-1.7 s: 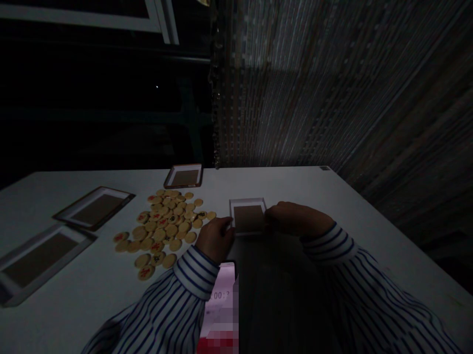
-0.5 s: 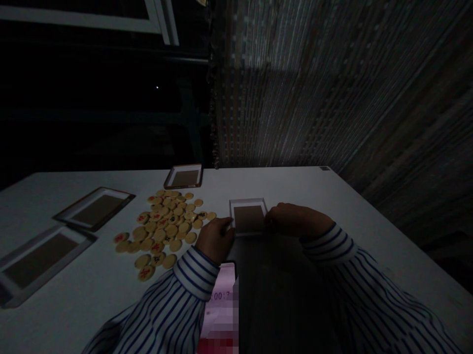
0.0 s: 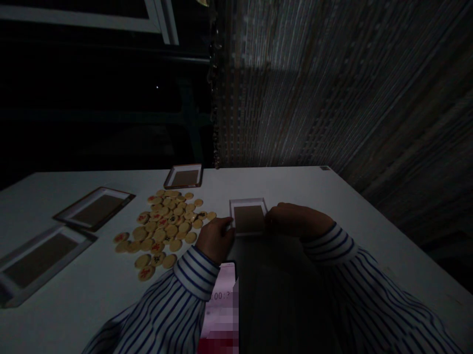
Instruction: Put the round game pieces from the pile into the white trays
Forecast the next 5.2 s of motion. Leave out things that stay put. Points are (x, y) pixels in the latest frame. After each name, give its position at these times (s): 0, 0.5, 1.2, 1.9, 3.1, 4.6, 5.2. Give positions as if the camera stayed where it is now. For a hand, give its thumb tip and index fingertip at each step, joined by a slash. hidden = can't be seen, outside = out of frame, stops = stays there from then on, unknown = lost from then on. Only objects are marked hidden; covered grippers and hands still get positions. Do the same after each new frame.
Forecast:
left hand: (232, 228)/(233, 219) (232, 228)/(233, 219) (232, 228)/(233, 219) (220, 214)/(217, 208) (138, 225)/(140, 220) (149, 278)/(148, 261) (149, 278)/(149, 262)
right hand: (272, 228)/(271, 228) (273, 229)/(271, 229) (271, 229)/(270, 228) (277, 213)/(275, 215) (252, 206)/(245, 201) (164, 251)/(166, 247) (162, 254)/(162, 248)

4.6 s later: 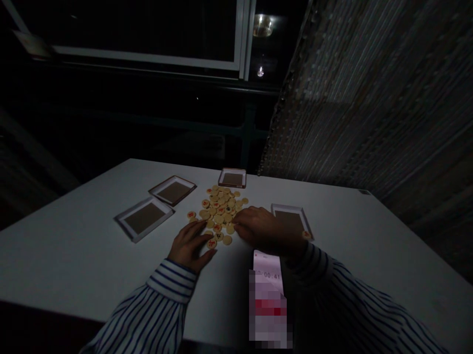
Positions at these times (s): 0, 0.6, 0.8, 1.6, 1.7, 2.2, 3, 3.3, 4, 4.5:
round wooden game piece with red character: (212, 243) (212, 243) (212, 243) (212, 243) (212, 246) (212, 247) (211, 245) (211, 244) (218, 240) (229, 235)
left hand: (212, 248)/(212, 236) (211, 249)/(212, 237) (211, 250)/(212, 238) (211, 251)/(212, 239) (211, 251)/(213, 240) (212, 250)/(213, 240) (213, 248)/(213, 239) (212, 248)/(213, 238) (219, 245)/(220, 233) (231, 241)/(230, 230)
right hand: (238, 227)/(234, 226) (231, 231)/(227, 227) (231, 232)/(228, 229) (231, 232)/(228, 228) (231, 232)/(228, 228) (232, 232)/(228, 228) (232, 232)/(228, 227) (232, 230)/(229, 226) (244, 224)/(239, 219) (256, 220)/(249, 216)

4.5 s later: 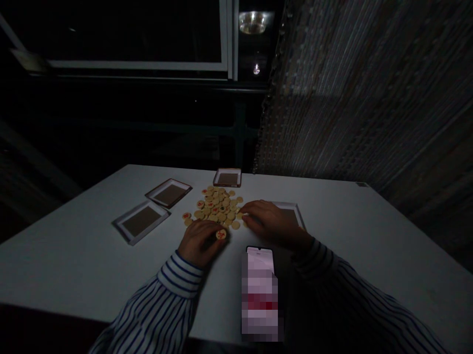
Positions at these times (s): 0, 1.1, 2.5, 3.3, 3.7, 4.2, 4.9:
round wooden game piece with red character: (221, 234) (239, 227) (259, 223) (272, 212) (272, 214) (274, 217) (278, 218)
left hand: (223, 240)/(223, 229) (241, 232)/(241, 222) (259, 228)/(260, 218) (273, 215)/(273, 207) (273, 219)/(273, 209) (277, 221)/(275, 214) (281, 223)/(279, 217)
right hand: (246, 218)/(240, 214) (266, 216)/(260, 210) (288, 214)/(280, 209) (295, 212)/(288, 208) (295, 212)/(288, 210) (287, 219)/(281, 214) (284, 221)/(279, 217)

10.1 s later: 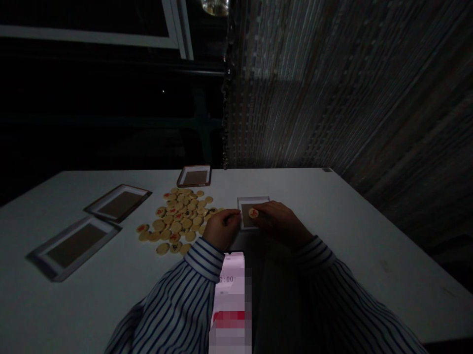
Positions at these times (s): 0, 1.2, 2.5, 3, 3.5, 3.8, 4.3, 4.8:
round wooden game piece with red character: (253, 213) (264, 209) (262, 219) hidden hidden hidden hidden hidden
right hand: (256, 218)/(251, 210) (266, 212)/(263, 208) (265, 221)/(266, 222) (264, 223)/(265, 223) (266, 225)/(266, 225) (265, 225)/(266, 225) (265, 224)/(262, 224) (266, 225)/(262, 227)

